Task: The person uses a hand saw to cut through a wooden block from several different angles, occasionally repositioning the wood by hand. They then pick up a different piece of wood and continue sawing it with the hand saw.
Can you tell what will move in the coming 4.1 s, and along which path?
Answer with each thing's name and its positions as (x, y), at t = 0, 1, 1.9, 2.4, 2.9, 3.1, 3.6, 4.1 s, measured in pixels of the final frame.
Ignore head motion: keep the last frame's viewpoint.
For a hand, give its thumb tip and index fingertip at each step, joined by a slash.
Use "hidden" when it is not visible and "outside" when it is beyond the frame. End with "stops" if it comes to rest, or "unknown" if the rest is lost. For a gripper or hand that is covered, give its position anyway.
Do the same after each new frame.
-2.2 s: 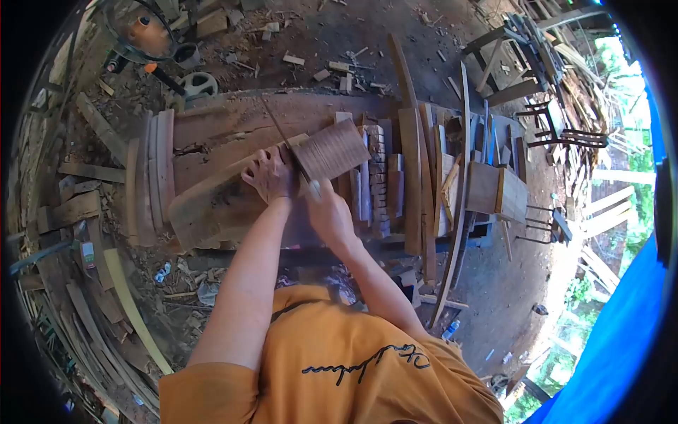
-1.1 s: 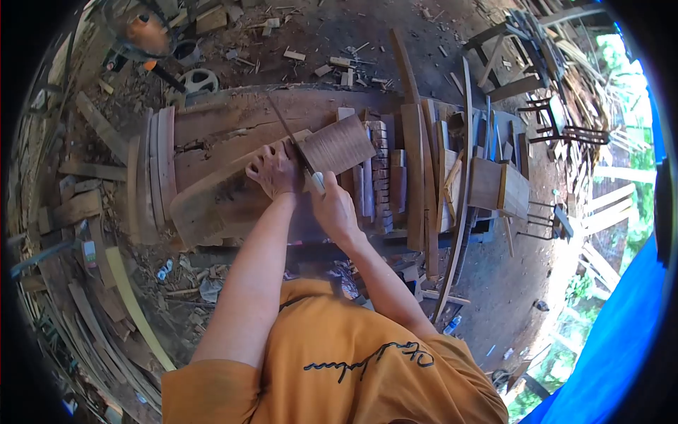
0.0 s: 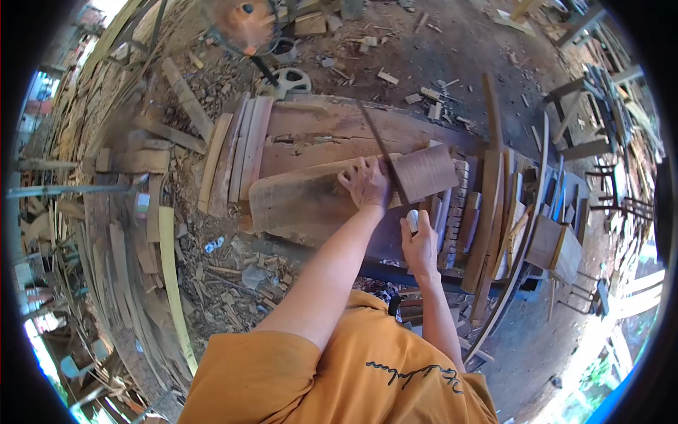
hand saw: (392, 173) (398, 174) (377, 191) (381, 176) (382, 179) (383, 178) (390, 209) (388, 199)
left hand: (380, 162)/(375, 163) (390, 163)/(380, 166) (361, 165)/(352, 165) (365, 167)/(355, 163) (370, 168)/(361, 165) stops
right hand: (404, 222)/(414, 225) (396, 226)/(407, 229) (395, 258)/(407, 258) (387, 229)/(400, 229) (385, 222)/(397, 223) (384, 230)/(398, 233) (398, 275)/(409, 276) (393, 263)/(402, 266)

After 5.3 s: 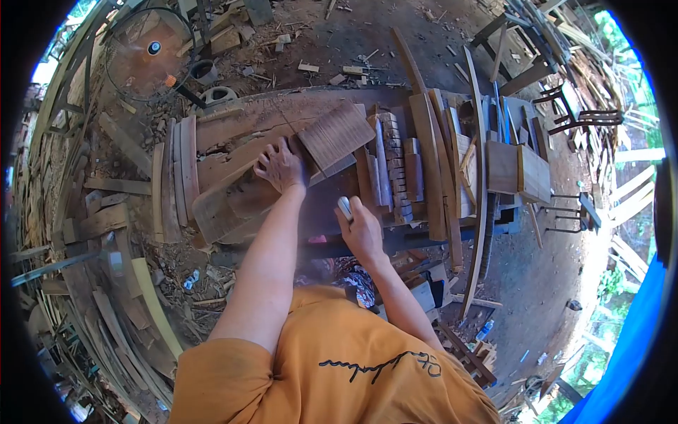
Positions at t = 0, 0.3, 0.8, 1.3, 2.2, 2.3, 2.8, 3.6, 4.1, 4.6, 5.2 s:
hand saw: (314, 161) (318, 166) (314, 158) (353, 154) (364, 132) (351, 131) (340, 149) (347, 161) (315, 161) (320, 174) (309, 164)
left hand: (288, 140)/(282, 142) (289, 144)/(282, 142) (288, 142)/(282, 142) (291, 137)/(280, 139) (304, 163)/(287, 144) (303, 168)/(289, 148) (309, 185)/(298, 155) (309, 186)/(302, 157) (297, 169)/(290, 147) (293, 164)/(288, 145) (303, 160)/(295, 145)
right hand: (342, 215)/(354, 214) (351, 226)/(361, 223) (352, 217)/(362, 213) (379, 224)/(392, 224) (400, 238)/(409, 238) (393, 235)/(403, 235) (381, 231)/(392, 231) (384, 249)/(395, 247) (354, 240)/(367, 240) (349, 242)/(363, 242) (339, 225)/(350, 223)

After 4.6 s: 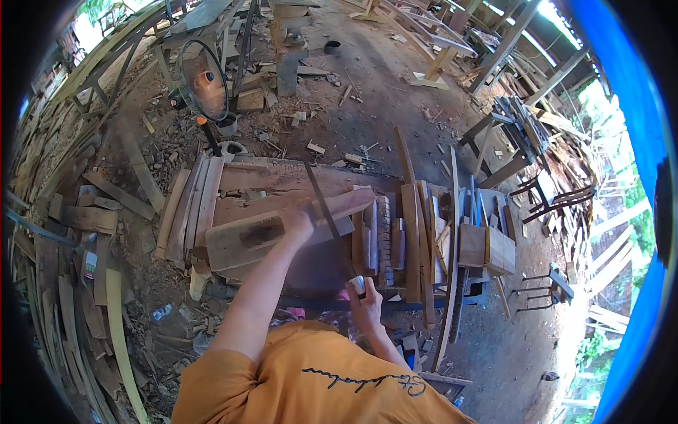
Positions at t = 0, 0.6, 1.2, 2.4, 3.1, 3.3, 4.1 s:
hand saw: (334, 228) (327, 219) (327, 219) (326, 212) (325, 206) (328, 213) (320, 191)
left hand: (307, 220)/(306, 205) (312, 221)/(308, 207) (274, 319)/(263, 325) (264, 332)/(266, 333) (283, 321)/(280, 326) (289, 321)/(285, 321) (477, 351)/(478, 342)
right hand: (347, 283)/(358, 286) (341, 269)/(349, 269) (342, 269)/(352, 269) (340, 270)/(351, 268) (347, 268)/(355, 268) (346, 270)/(355, 269) (333, 283)/(343, 277)

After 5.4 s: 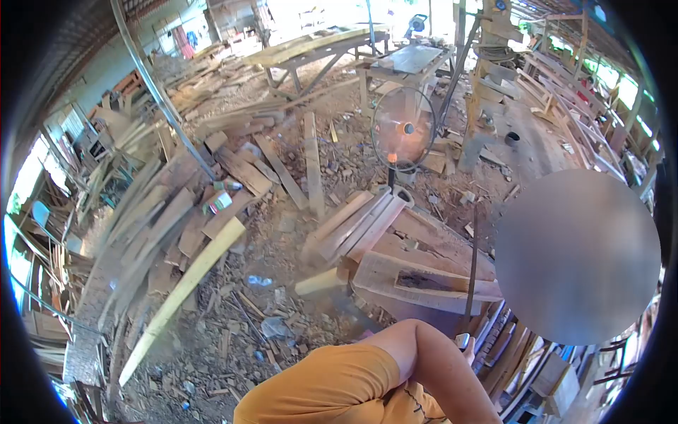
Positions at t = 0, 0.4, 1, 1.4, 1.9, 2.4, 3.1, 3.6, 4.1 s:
hand saw: (471, 284) (474, 293) (469, 290) (471, 288) (475, 288) (474, 289) (475, 294) (473, 303) (474, 300)
left hand: outside (493, 363)/(491, 355) (443, 298)/(449, 275) (449, 295)/(451, 275) (455, 286)/(454, 270) (442, 280)/(442, 274) (459, 283)/(457, 280) outside outside

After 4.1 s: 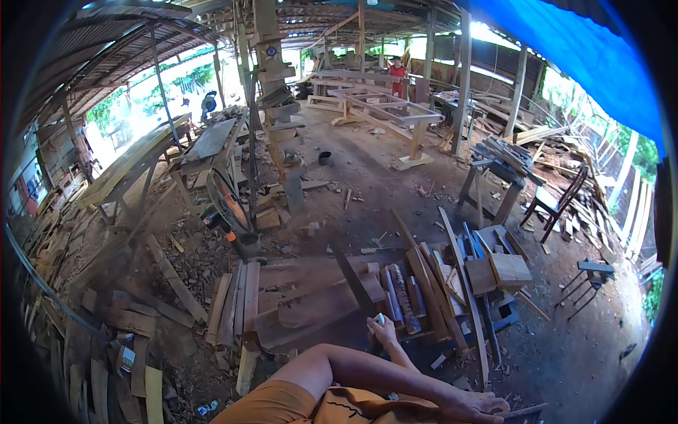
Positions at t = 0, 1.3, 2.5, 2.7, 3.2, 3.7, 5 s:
hand saw: (356, 286) (352, 287) (338, 272) (350, 286) (352, 285) (356, 288) (361, 282)
left hand: outside/(505, 421) outside/(493, 420) (514, 422)/(502, 406) outside outside/(484, 401) (412, 386)/(403, 402) (368, 330)/(367, 329)

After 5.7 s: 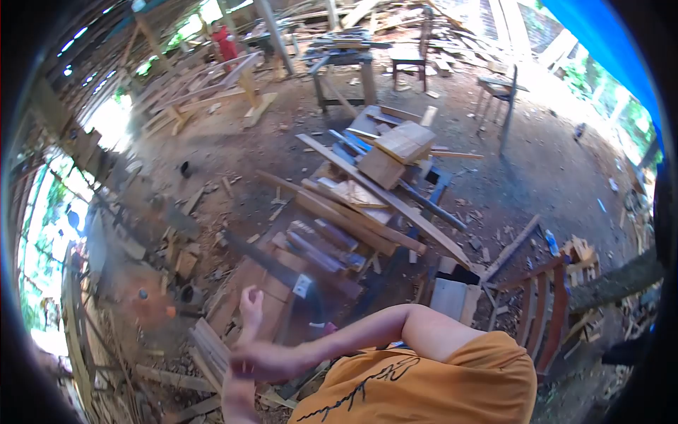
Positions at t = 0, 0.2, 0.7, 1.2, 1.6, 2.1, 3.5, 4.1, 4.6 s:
hand saw: (275, 267) (275, 267) (275, 267) (275, 267) (275, 267) (275, 267) (273, 268) (267, 276) (273, 296)
left hand: (260, 293)/(255, 288) (245, 284)/(238, 275) (252, 294)/(248, 282) (260, 305)/(259, 295) (274, 313)/(274, 304) (226, 277)/(224, 265) (268, 299)/(252, 294) stops
right hand: (240, 376)/(238, 371) outside outside outside outside outside (311, 290)/(306, 300) (298, 294)/(302, 298) (325, 324)/(327, 318)

